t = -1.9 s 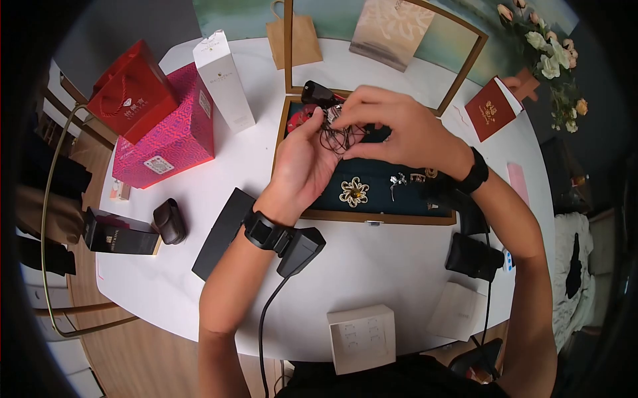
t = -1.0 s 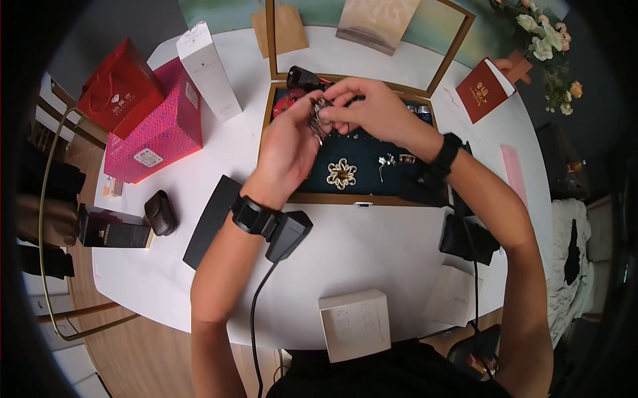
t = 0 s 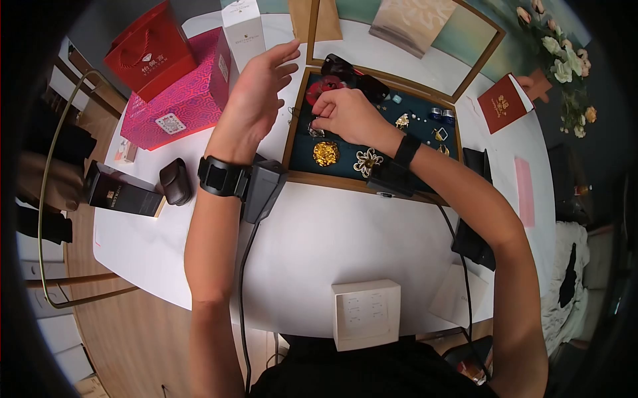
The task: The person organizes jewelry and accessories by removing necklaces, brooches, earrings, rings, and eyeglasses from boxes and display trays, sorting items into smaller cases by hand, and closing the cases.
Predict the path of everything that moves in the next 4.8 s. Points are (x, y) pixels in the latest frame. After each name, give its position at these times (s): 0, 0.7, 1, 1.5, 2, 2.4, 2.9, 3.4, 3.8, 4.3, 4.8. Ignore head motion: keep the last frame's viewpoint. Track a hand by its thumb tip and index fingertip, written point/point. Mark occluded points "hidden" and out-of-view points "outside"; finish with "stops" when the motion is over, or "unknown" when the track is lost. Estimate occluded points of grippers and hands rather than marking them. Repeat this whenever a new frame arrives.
silver pendant necklace with black cord: (315, 128) (316, 130) (316, 130) (320, 129) (325, 118) (323, 120) (319, 126) stops
gold crescent earring: (444, 152) (444, 152) (444, 152) (444, 152) (444, 152) (444, 152) (444, 152) (444, 152) (444, 152) (446, 150) (420, 119)
left hand: (289, 37)/(297, 52) (264, 21)/(299, 32) (263, 21)/(298, 31) (268, 26)/(298, 35) (272, 25)/(298, 37) (269, 23)/(298, 35) (268, 22)/(300, 33) (325, 32)/(309, 68) (345, 136)/(322, 137) (345, 145)/(333, 137) (401, 155)/(408, 120)
right hand: (316, 123)/(320, 113) (304, 120)/(311, 115) (327, 80)/(331, 79) (331, 46)/(338, 44) (329, 46)/(338, 49) (333, 128)/(334, 119) (331, 131)/(332, 128) (459, 101)/(463, 105) (466, 146)/(467, 144) (447, 157)/(449, 144) (427, 122)/(428, 117)

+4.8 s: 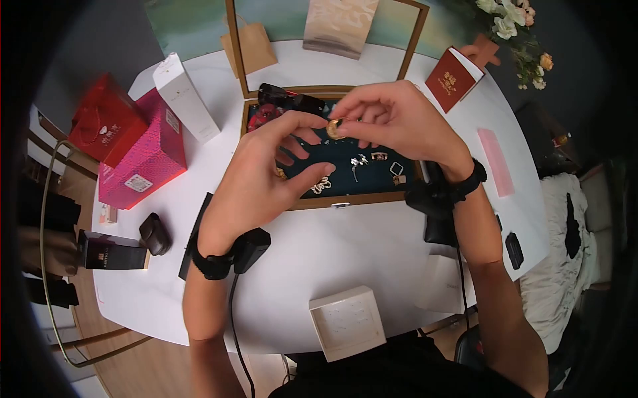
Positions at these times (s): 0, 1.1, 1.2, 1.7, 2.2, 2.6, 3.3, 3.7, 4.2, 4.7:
gold crescent earring: (336, 128) (305, 124) (332, 115) (400, 146) stops
tall black carton with gold trim: (113, 252) (113, 252) (113, 252) (113, 252) (113, 252) (113, 252) (113, 252) (112, 253) (122, 274) (125, 274)
left hand: (324, 169)/(322, 134) (303, 144)/(302, 122) (302, 140)/(297, 110) (289, 122)/(283, 102) (292, 137)/(285, 126) (299, 161)/(271, 168) (128, 274)/(114, 290) (138, 261)/(119, 248) (151, 280)/(134, 272) (201, 299)/(179, 285)
right hand: (344, 130)/(346, 124) (318, 111)/(315, 110) (344, 108)/(343, 108) (399, 139)/(402, 142) (407, 127)/(411, 131) (445, 184)/(445, 185) (468, 206)/(464, 204) (467, 213)/(467, 208) stops

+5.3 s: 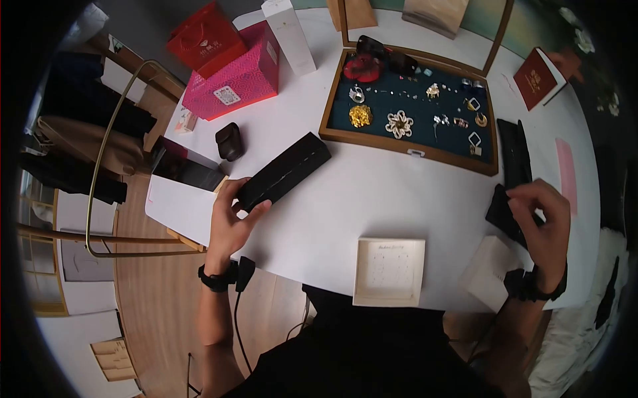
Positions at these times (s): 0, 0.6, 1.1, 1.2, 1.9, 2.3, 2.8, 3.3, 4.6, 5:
long black glasses case: (284, 172) (367, 281) (323, 269) (321, 268) (325, 271) (359, 244) (357, 235) (356, 243) (318, 224) (284, 218)
thin-framed eyeglasses: hidden hidden hidden hidden (312, 301) (312, 301) (335, 294) (340, 298) (475, 154) (439, 123)
left hand: (269, 204)/(254, 183) (300, 321)/(316, 270) (233, 285)/(281, 274) (234, 286)/(281, 274) (241, 281)/(282, 262) (289, 286)/(337, 258) (343, 299)/(347, 261) (351, 304)/(346, 275) (308, 281)/(301, 243) (279, 268)/(271, 234)
right hand: (515, 201)/(516, 194) (416, 300)/(396, 299) (362, 307)/(354, 294) (361, 307)/(350, 293) (355, 298)/(360, 290) (411, 212)/(413, 206) (370, 291)/(368, 285) (365, 301)/(371, 298) (494, 152)/(491, 140) (450, 123)/(448, 105)

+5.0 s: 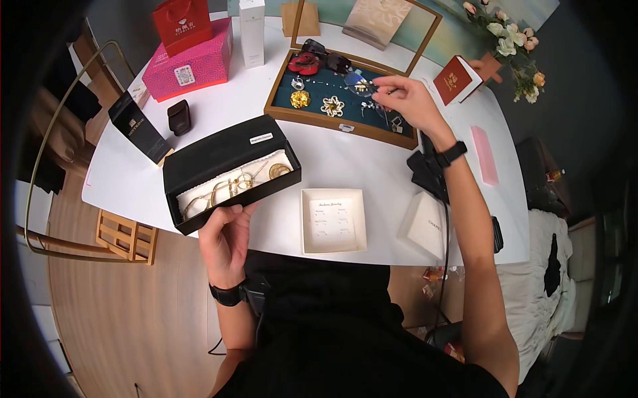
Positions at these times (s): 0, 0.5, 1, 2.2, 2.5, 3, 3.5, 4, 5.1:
long black glasses case: (232, 174) (222, 172) (227, 173) (225, 173) (227, 174) (228, 174) (258, 177) (261, 183) (263, 180)
thin-framed eyeglasses: (369, 95) (355, 49) (400, 67) (378, 77) (377, 79) (378, 83) (383, 82) stops
gold ring earring with long bars: (240, 183) (240, 183) (240, 183) (240, 183) (240, 183) (240, 183) (240, 183) (289, 194) (291, 180)
left hand: (231, 210)/(225, 176) (221, 217)/(208, 179) (222, 227)/(209, 186) (220, 222)/(209, 186) (221, 220)/(212, 188) (223, 219)/(214, 188) (273, 225)/(266, 200) (284, 224)/(280, 199) (282, 221)/(273, 190)
right hand: (377, 97)/(375, 86) (356, 48)/(354, 45) (402, 65)/(401, 61) (381, 77)/(385, 72) (380, 79)/(383, 74) (380, 76)/(383, 72) (336, 152)/(327, 140) (302, 190)/(308, 183) (307, 167)/(299, 162)

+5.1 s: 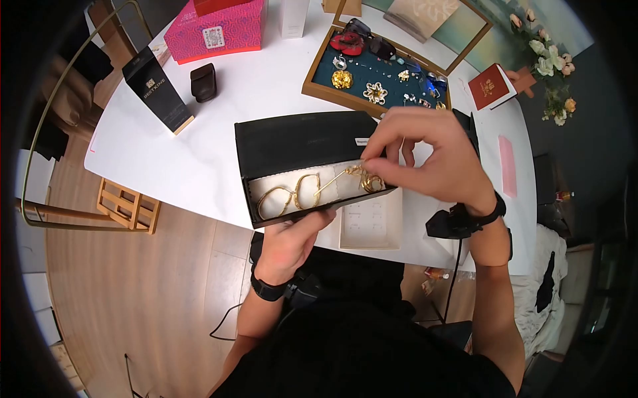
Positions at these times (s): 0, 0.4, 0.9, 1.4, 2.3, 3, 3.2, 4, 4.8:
long black glasses case: (311, 167) (313, 166) (298, 161) (297, 159) (300, 161) (297, 161) (300, 161) (285, 157) (271, 154)
gold ring earring with long bars: (349, 173) (383, 122) (453, 103) (460, 161) (442, 184) (438, 183) (436, 182) (472, 174) (398, 88)
left hand: (327, 215)/(322, 180) (323, 211)/(315, 177) (298, 203)/(288, 162) (293, 195)/(285, 154) (295, 198)/(283, 150) (294, 197)/(282, 147) (295, 197)/(285, 149) (286, 201)/(272, 157) (273, 195)/(257, 152)
right hand: (375, 164)/(369, 157) (409, 101)/(401, 95) (473, 108)/(450, 91) (470, 172)/(463, 171) (468, 181)/(446, 168) (487, 200)/(453, 149) (486, 200)/(452, 148) (480, 146)/(466, 145) (397, 78)/(398, 82)

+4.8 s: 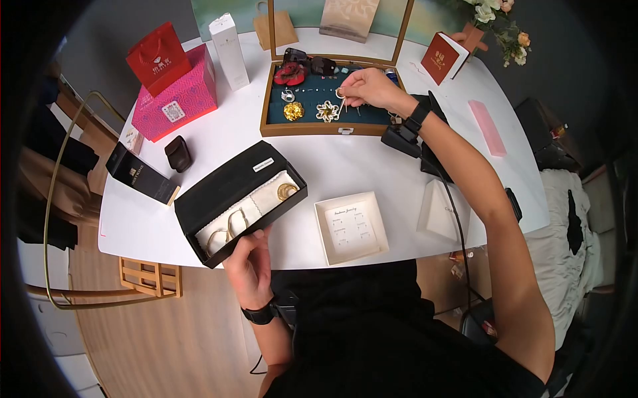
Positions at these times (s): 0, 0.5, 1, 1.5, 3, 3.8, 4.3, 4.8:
long black glasses case: (241, 203) (241, 204) (242, 203) (261, 200) (265, 200) (260, 200) (263, 200) (283, 202)
large gold hoop earring: (237, 223) (237, 223) (237, 223) (237, 223) (378, 112) (374, 114) (364, 115) (364, 115)
left hand: (252, 236)/(231, 204) (252, 236)/(232, 205) (254, 236)/(232, 205) (285, 235)/(265, 202) (280, 235)/(260, 209) (277, 235)/(257, 210) (282, 234)/(268, 213) (320, 239)/(318, 227)
right hand: (338, 91)/(342, 93) (345, 100)/(345, 104) (348, 100)/(349, 97) (312, 183)/(304, 181) (388, 111)/(386, 110) (377, 120)/(379, 118) (370, 100)/(369, 97) (308, 235)/(299, 235)

